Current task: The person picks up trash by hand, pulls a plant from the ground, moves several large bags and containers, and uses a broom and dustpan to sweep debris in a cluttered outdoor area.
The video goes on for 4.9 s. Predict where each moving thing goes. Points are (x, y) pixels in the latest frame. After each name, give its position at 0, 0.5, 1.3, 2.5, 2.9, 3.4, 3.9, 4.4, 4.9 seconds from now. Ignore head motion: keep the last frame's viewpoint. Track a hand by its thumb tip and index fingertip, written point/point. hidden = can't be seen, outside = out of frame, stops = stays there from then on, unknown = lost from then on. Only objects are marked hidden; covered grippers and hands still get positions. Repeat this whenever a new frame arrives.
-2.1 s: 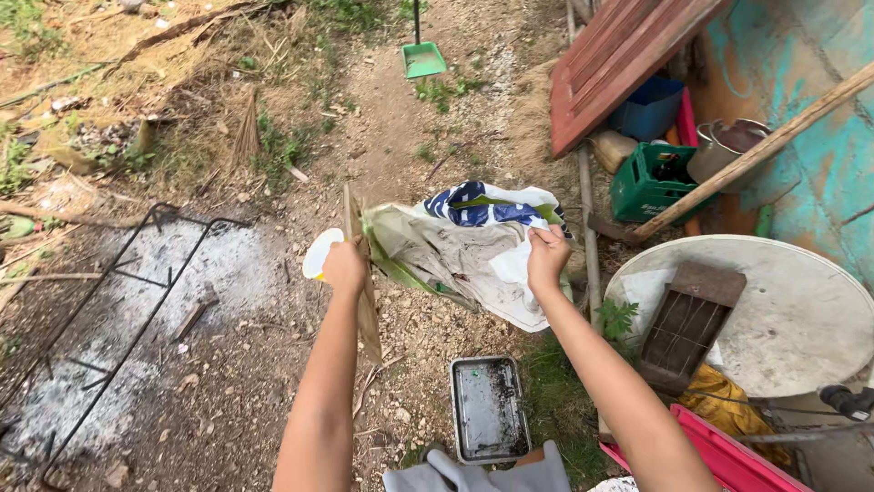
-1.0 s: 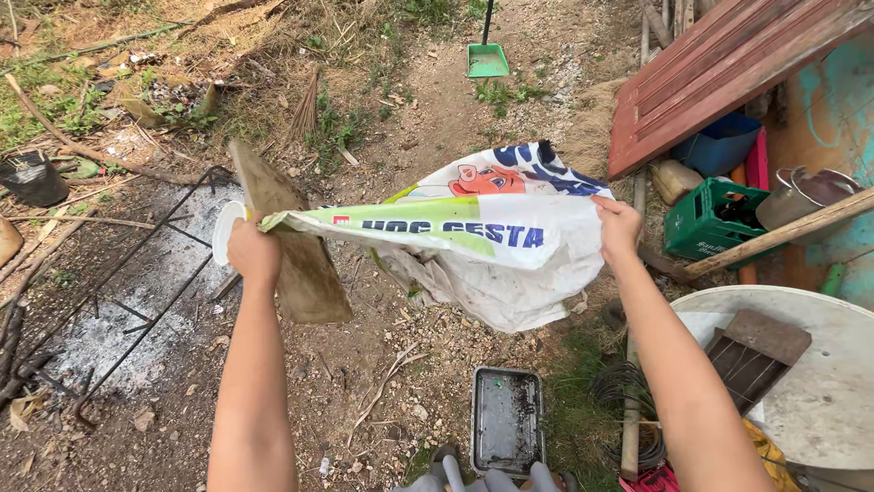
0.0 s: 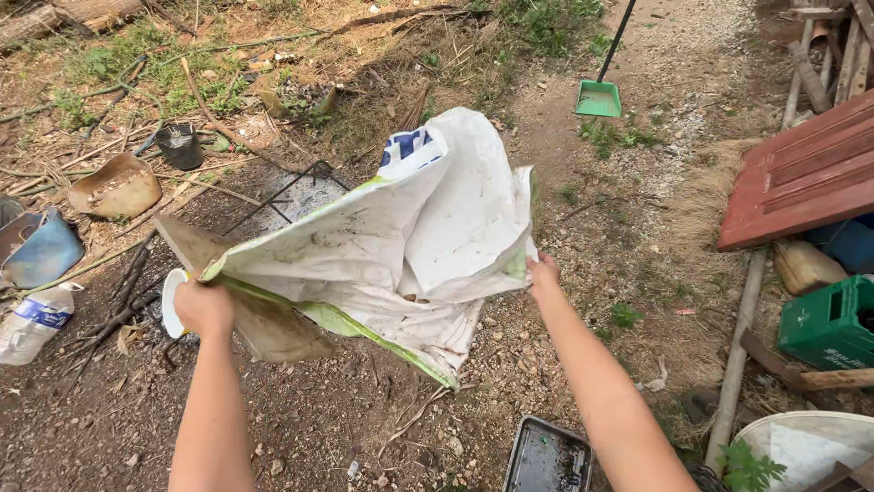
white and green feed sack: (403, 246) (424, 246) (454, 272) (501, 323) (495, 310) (497, 313) (559, 304) (543, 299) (458, 268)
yellow and white plastic cup: (175, 303) (161, 367) (308, 319) (423, 290) (433, 276) (477, 260) (486, 264) (447, 258) (322, 285)
dirty flat brown board: (259, 312) (234, 352) (321, 282) (484, 340) (513, 342) (541, 360) (579, 383) (456, 318) (357, 267)
left hand: (216, 280)/(207, 280) (190, 325)/(183, 341) (348, 308)/(352, 306) (459, 287)/(456, 270) (468, 274)/(471, 268) (511, 282)/(516, 279) (518, 292)/(527, 287) (476, 293)/(483, 289) (362, 305)/(366, 296)
right hand: (525, 251)/(532, 243) (655, 213)/(642, 204) (509, 244)/(499, 227) (572, 309)/(555, 298) (555, 322)/(541, 306) (552, 320)/(558, 319) (579, 293)/(579, 297) (525, 322)/(538, 314) (546, 295)/(544, 308)

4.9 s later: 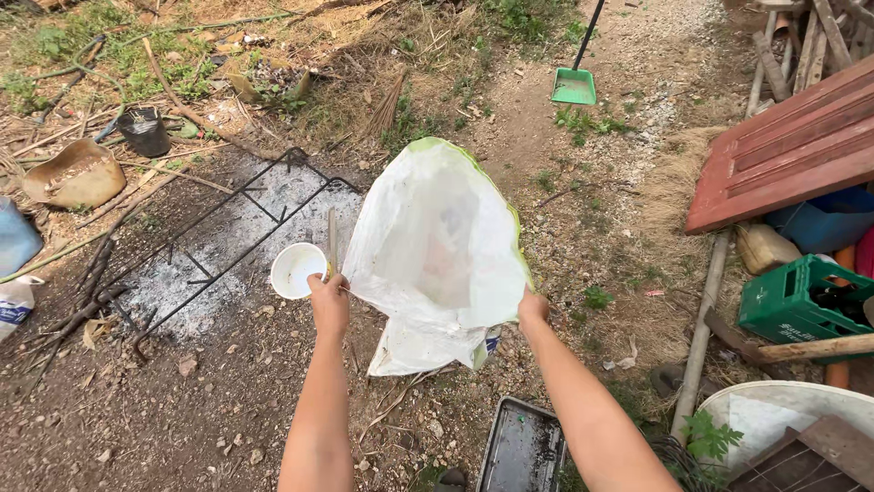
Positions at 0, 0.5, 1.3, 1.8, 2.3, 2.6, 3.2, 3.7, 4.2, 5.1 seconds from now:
white and green feed sack: (437, 253) (419, 282) (455, 304) (476, 281) (472, 302) (436, 285) (407, 273) (413, 301) (415, 290) (407, 306)
yellow and white plastic cup: (299, 271) (230, 191) (387, 253) (451, 278) hidden hidden hidden hidden hidden hidden
dirty flat brown board: (332, 246) (275, 176) (443, 247) (426, 318) stops
left hand: (340, 291)/(344, 282) (288, 209)/(275, 193) (458, 305)/(471, 293) (443, 336)/(438, 301) (378, 288)/(382, 284) (366, 242)/(370, 235) (330, 252)/(338, 250) (333, 272)/(343, 267) (326, 268)/(337, 263) (325, 285)/(331, 281)
right hand: (523, 278)/(521, 292) (471, 277)/(471, 283) (479, 245)/(470, 252) (527, 216)/(509, 217) (469, 246)/(476, 258) (506, 229)/(506, 238) (494, 252)/(491, 261) (491, 265)/(487, 273) (484, 268)/(480, 274) (474, 279)/(473, 287)

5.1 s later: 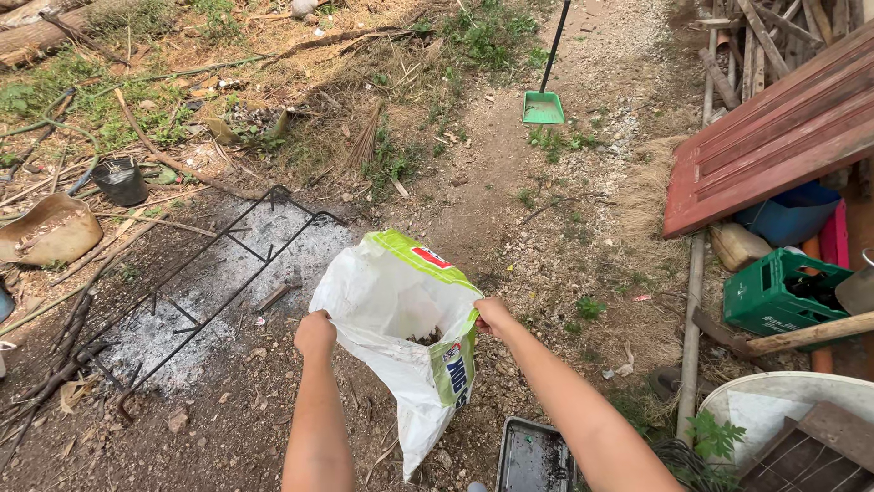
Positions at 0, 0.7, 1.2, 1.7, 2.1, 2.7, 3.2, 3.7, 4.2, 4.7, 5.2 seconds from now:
white and green feed sack: (407, 335) (417, 343) (418, 350) (360, 391) outside outside outside outside outside outside outside
left hand: (323, 322)/(329, 316) (341, 333)/(346, 325) (336, 347)/(344, 341) (244, 438)/(239, 432) outside outside outside outside outside outside outside
right hand: (471, 301)/(471, 310) (486, 318)/(485, 325) (489, 322)/(489, 330) (431, 313)/(431, 320) (336, 375)/(341, 381) (111, 491)/outside outside outside outside outside outside

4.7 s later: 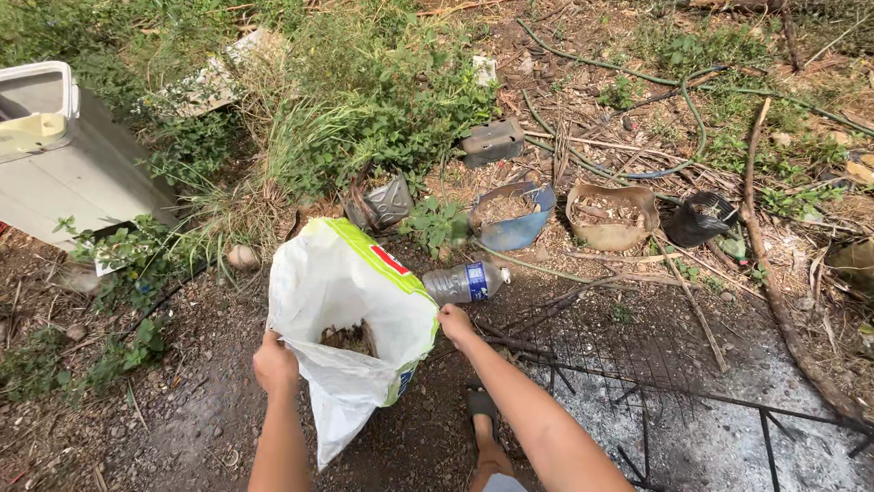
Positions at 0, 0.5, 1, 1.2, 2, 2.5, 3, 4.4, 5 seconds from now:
white and green feed sack: (351, 328) (396, 263) (418, 276) (416, 281) (414, 271) (381, 262) (315, 310) outside outside
clear plastic jug with blue label: (464, 283) (464, 283) (464, 283) (464, 283) (509, 248) (440, 191) (318, 289) stops
left hand: (276, 347)/(277, 337) (347, 277)/(347, 273) (376, 296)/(374, 292) (371, 293)/(371, 290) (387, 300)/(387, 297) (381, 271)/(383, 272) (245, 389)/(240, 383) outside outside
right hand: (430, 311)/(433, 313) (465, 248)/(465, 253) (492, 267)/(490, 274) (505, 272)/(512, 283) (525, 247)/(534, 242) (452, 196)/(452, 186) (358, 321)/(335, 305) outside outside

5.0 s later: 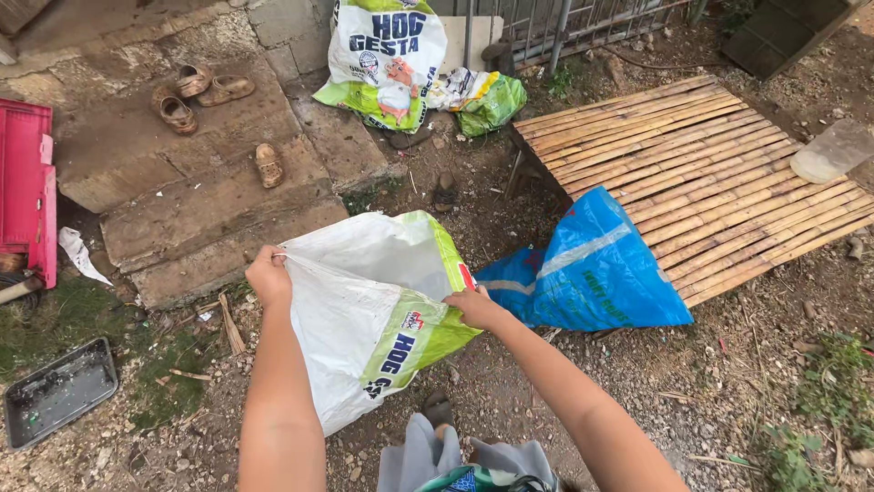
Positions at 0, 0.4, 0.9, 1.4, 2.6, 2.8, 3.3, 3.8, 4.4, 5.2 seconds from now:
white and green feed sack: (376, 307) (387, 231) (431, 108) (455, 33) outside outside (390, 25) (391, 35) stops
blue woven sack: (590, 273) (590, 273) (590, 273) (590, 273) (590, 273) (590, 273) (590, 273) (590, 273) (590, 273) (563, 275)
left hand: (277, 257)/(281, 252) (306, 170)/(310, 165) (379, 31)/(382, 27) outside outside outside (348, 5)/(348, 6) (380, 4)/outside (515, 79)/(525, 64) (585, 208)/(608, 200)
right hand: (463, 323)/(443, 305) (473, 257)/(467, 237) (471, 102)/(475, 95) (478, 20)/(479, 14) outside outside outside (435, 20)/(434, 4) (538, 98)/(549, 82) (559, 269)/(586, 277)

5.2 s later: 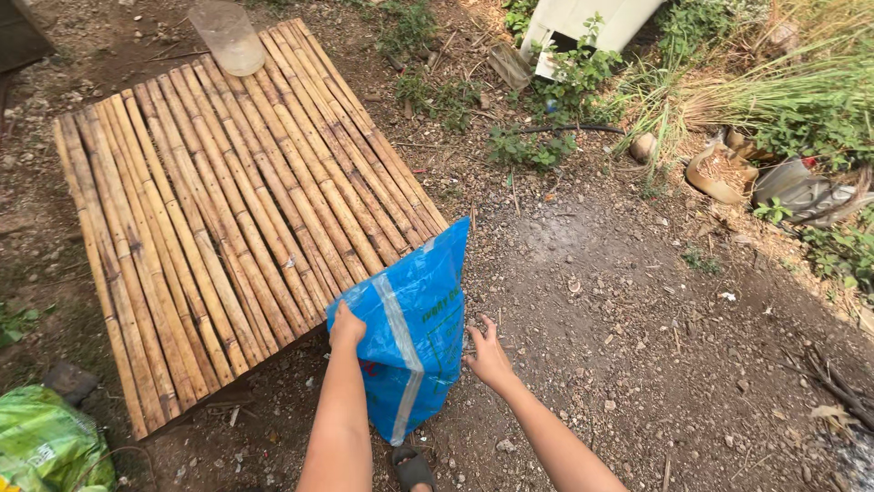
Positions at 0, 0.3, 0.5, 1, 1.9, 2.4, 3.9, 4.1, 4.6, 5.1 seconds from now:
blue woven sack: (407, 328) (405, 331) (406, 354) (318, 417) outside outside outside outside outside outside
left hand: (357, 321)/(340, 290) (378, 363)/(374, 361) (364, 442)/(362, 440) outside outside outside outside outside outside outside
right hand: (463, 360)/(468, 326) (467, 360)/(473, 323) (441, 346)/(416, 316) (325, 400)/(317, 401) outside outside outside outside outside outside

